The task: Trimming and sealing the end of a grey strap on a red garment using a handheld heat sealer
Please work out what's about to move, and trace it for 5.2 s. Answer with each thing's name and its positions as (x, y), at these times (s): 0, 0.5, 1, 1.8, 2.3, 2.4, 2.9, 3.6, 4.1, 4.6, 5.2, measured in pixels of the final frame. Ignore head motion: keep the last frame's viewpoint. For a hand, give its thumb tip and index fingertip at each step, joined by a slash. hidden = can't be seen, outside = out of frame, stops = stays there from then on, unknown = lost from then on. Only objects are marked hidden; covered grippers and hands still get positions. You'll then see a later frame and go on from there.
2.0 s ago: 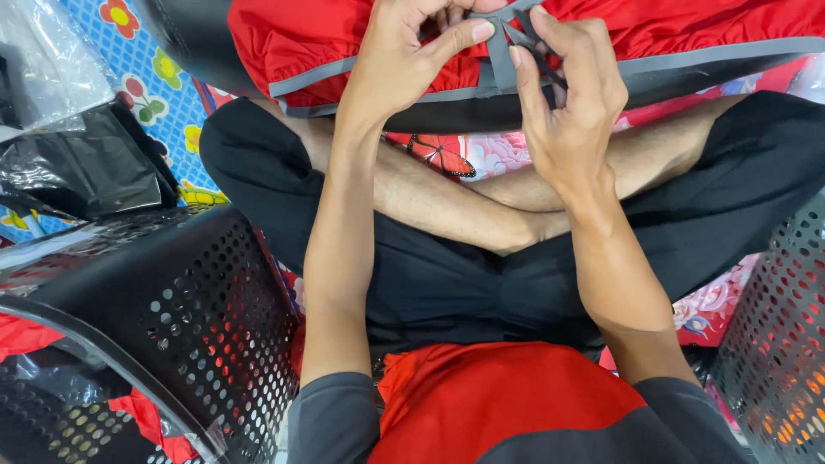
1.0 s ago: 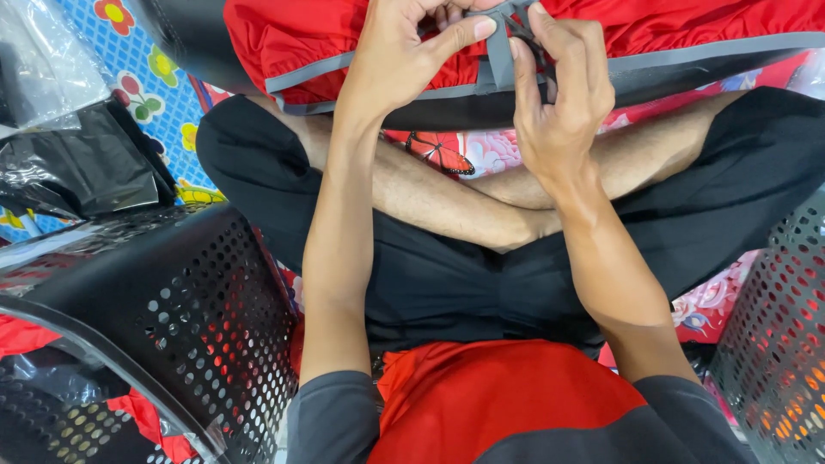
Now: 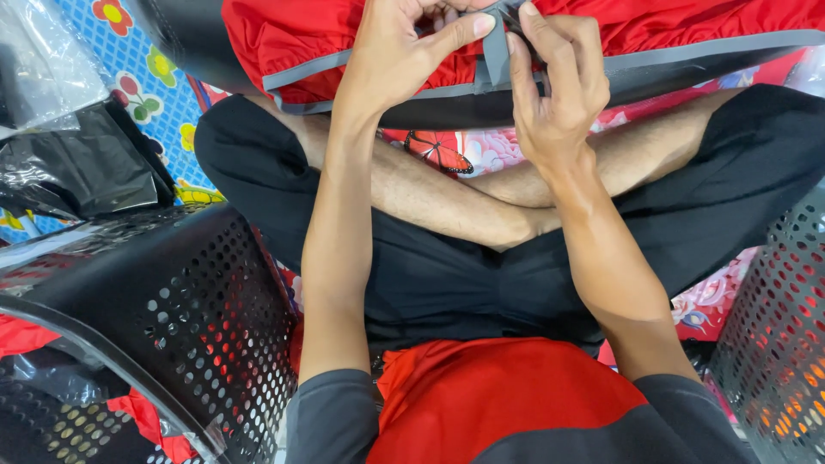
small black thread snips: (534, 54) (531, 52) (542, 52) (529, 54) (528, 55) (527, 55) (529, 55) (528, 55) (530, 52) (529, 47) (522, 40)
left hand: (485, 27)/(483, 8) (485, 26)/(481, 10) (481, 20)/(479, 6) (479, 18)/(477, 5) (479, 13)/(476, 4) (479, 12)/(478, 1) (478, 13)/(472, 10) (494, 20)/outside (488, 15)/(484, 1) (475, 10)/outside (477, 22)/outside
right hand: (513, 34)/(523, 10) (513, 30)/(516, 9) (515, 34)/(534, 5) (510, 39)/(521, 9) (505, 41)/(515, 10) (503, 41)/(514, 11) (503, 41)/(515, 12) (500, 38)/(514, 9) (502, 39)/(517, 9) (503, 33)/(515, 4) (505, 29)/outside

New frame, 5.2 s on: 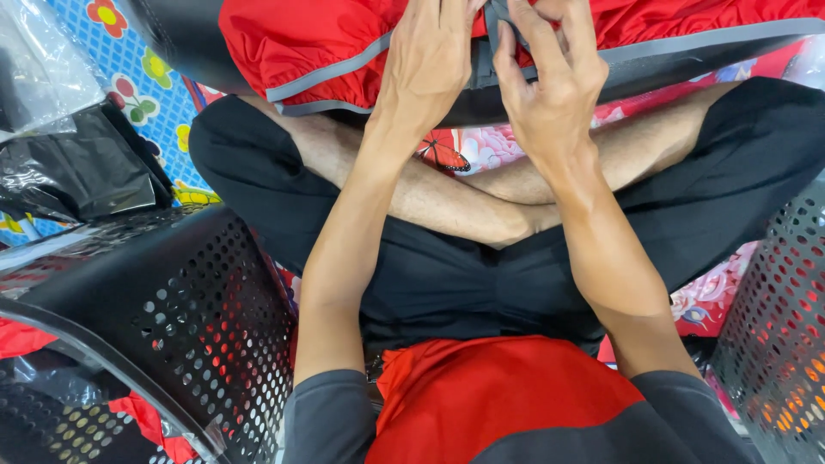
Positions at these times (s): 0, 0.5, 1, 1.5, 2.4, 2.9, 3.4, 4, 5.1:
small black thread snips: (525, 39) (522, 37) (522, 35) (524, 34) (579, 33) (558, 41) (547, 45) stops
left hand: (479, 21)/outside (477, 19)/outside (474, 12)/outside (474, 8)/outside (512, 191)/(513, 166) (498, 11)/outside (484, 3)/outside (487, 7)/outside (493, 6)/outside
right hand: (507, 27)/outside (509, 26)/outside (511, 23)/outside (512, 22)/outside (546, 12)/outside (529, 19)/outside (517, 25)/outside (514, 27)/(530, 2) (520, 23)/(536, 3)

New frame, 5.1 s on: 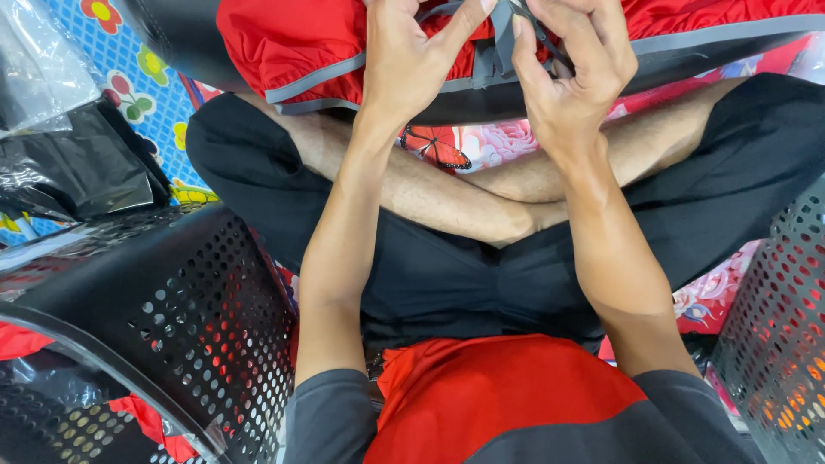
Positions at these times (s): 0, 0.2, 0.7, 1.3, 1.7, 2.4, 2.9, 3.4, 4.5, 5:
small black thread snips: (545, 40) (546, 41) (546, 40) (581, 35) (555, 42) (542, 43) (541, 41) (542, 38) (543, 39) (560, 39)
left hand: (490, 3)/outside (493, 2)/outside (493, 3)/outside (494, 3)/outside (486, 19)/outside (495, 16)/(474, 6) (494, 13)/outside (495, 12)/outside (495, 11)/outside (493, 11)/outside
right hand: (518, 19)/outside (517, 20)/(531, 1) (517, 17)/(533, 1) (551, 12)/outside (522, 26)/(542, 4) (515, 29)/(532, 4) (512, 29)/(529, 4) (514, 27)/(533, 3) (516, 25)/(528, 5) (531, 19)/(544, 3)

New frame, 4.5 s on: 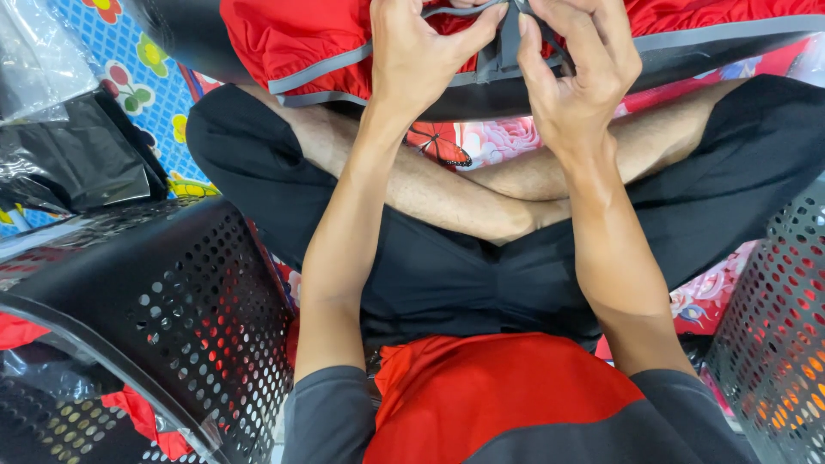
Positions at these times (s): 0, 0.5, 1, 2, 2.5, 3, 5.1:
small black thread snips: (550, 36) (567, 36) (571, 144) (546, 35) (540, 31) stops
left hand: (502, 7)/outside (500, 7)/outside (503, 3)/outside outside unknown
right hand: (523, 22)/(535, 1) (538, 16)/outside (571, 174)/(538, 150) (519, 16)/outside (513, 10)/outside stops

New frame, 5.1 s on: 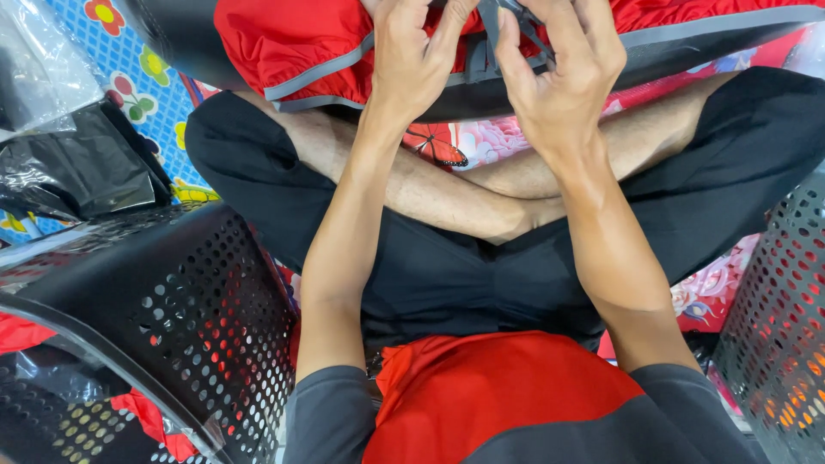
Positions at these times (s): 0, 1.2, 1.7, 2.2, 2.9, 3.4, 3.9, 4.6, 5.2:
small black thread snips: (532, 35) (538, 33) (556, 29) (550, 29) (547, 28) (538, 38) (656, 15) stops
right hand: (506, 15)/outside (507, 20)/outside (522, 13)/outside (521, 22)/outside (518, 25)/outside (510, 27)/outside outside outside outside

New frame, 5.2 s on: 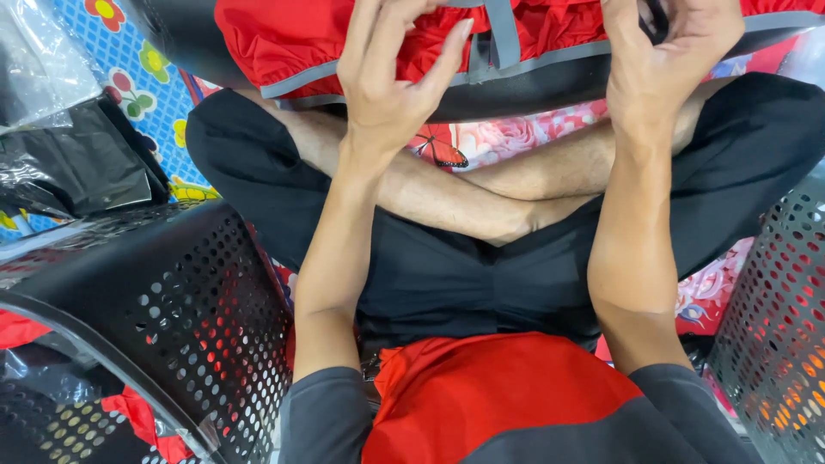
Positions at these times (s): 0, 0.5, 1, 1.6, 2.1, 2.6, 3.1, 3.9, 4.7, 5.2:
red fabric cover with grey trim and strap: (480, 34) (480, 36) (480, 39) (490, 28) (524, 14) (528, 12) outside (523, 7) stops
small black thread snips: (652, 18) (570, 35) (555, 43) (682, 142) (775, 214) (771, 212) (577, 28) (555, 50) (564, 52) (562, 52)
left hand: (462, 23)/(445, 4) (468, 20)/outside (463, 24)/outside (491, 22)/outside (493, 20)/(484, 49) (491, 21)/(485, 50) (491, 22)/(481, 43) (500, 31)/(485, 51) (499, 31)/(482, 53) (499, 28)/(480, 55)
right hand: outside (513, 31)/(547, 7) (506, 34)/(517, 26) outside (814, 197)/(806, 188) (758, 203)/(784, 190) (546, 26)/outside (530, 38)/(540, 9) stops

